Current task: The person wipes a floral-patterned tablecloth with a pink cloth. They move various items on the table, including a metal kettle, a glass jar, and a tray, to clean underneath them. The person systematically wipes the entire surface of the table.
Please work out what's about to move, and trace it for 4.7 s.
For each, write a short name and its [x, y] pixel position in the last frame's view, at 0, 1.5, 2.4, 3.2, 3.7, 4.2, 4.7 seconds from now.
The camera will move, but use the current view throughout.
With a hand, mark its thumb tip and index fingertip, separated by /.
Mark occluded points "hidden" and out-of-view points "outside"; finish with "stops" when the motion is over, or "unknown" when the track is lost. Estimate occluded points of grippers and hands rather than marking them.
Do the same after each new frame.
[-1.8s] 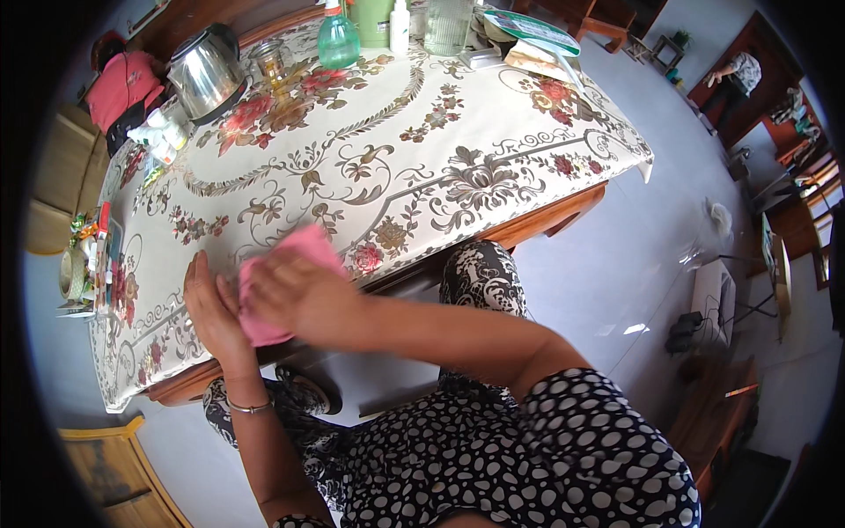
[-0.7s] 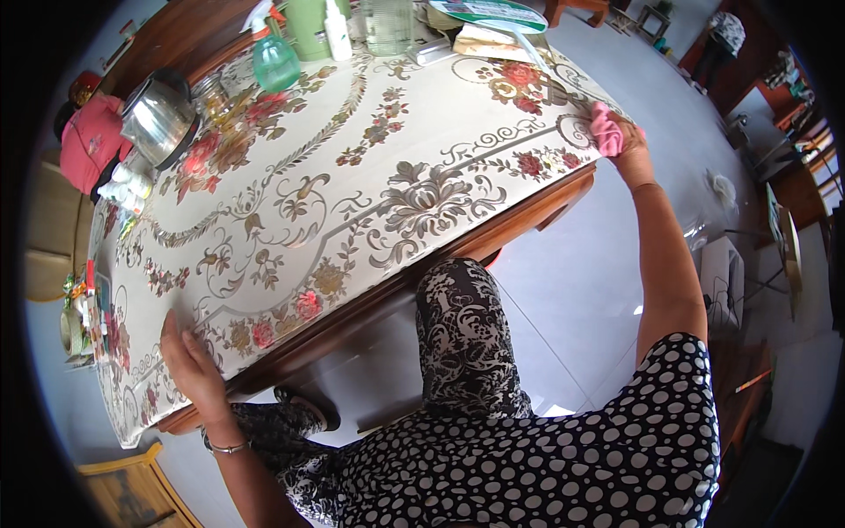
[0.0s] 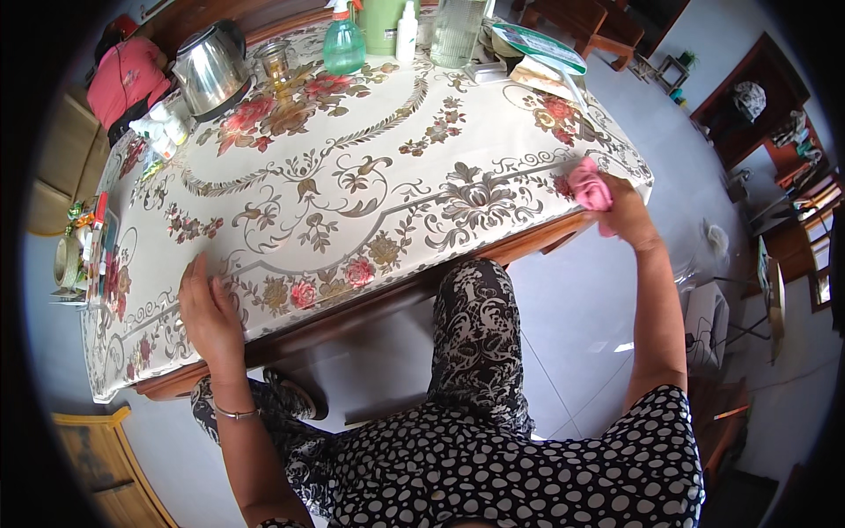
pink cloth: [591, 189] [539, 127] [501, 118] [593, 140] [304, 244] [457, 111] [541, 104]
right hand: [587, 214]/[591, 177] [519, 132]/[529, 117] [494, 127]/[495, 107] [584, 147]/[591, 131] [305, 280]/[272, 257] [456, 121]/[453, 100] [533, 107]/[546, 99]

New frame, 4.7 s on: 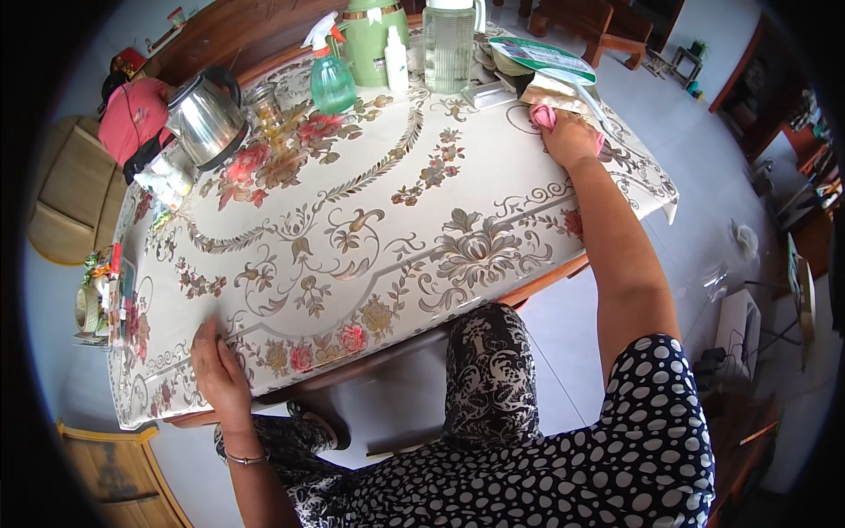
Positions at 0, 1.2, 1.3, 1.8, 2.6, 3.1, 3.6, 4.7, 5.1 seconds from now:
pink cloth: [553, 121] [508, 194] [575, 170] [648, 153] [615, 136] [578, 125] [553, 128] [460, 221] [631, 170]
right hand: [544, 126]/[558, 115] [503, 214]/[497, 184] [567, 185]/[570, 158] [639, 156]/[650, 148] [608, 138]/[610, 136] [577, 128]/[578, 121] [537, 138]/[547, 123] [442, 260]/[433, 226] [623, 174]/[630, 163]

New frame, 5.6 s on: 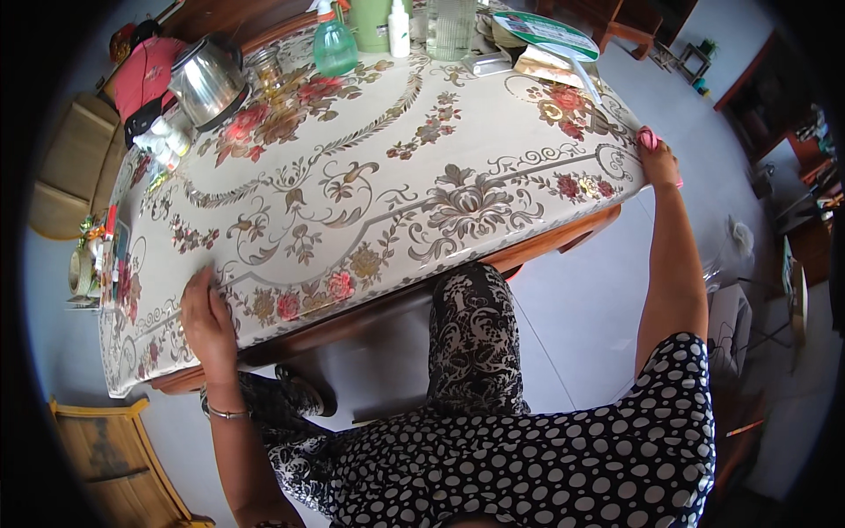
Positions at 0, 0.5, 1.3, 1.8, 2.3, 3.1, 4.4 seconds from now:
pink cloth: [651, 143] [528, 181] [376, 261] [607, 174] [638, 160] [394, 225] [189, 317]
left hand: [211, 291]/[207, 268] [216, 289]/[208, 267] [206, 292]/[201, 270] [203, 295]/[200, 273] [210, 291]/[205, 269] [301, 381]/[307, 359] [361, 327]/[364, 316]
right hand: [638, 141]/[653, 139] [522, 198]/[525, 162] [387, 279]/[350, 262] [605, 182]/[605, 157] [633, 183]/[641, 148] [391, 256]/[377, 206] [203, 343]/[174, 332]

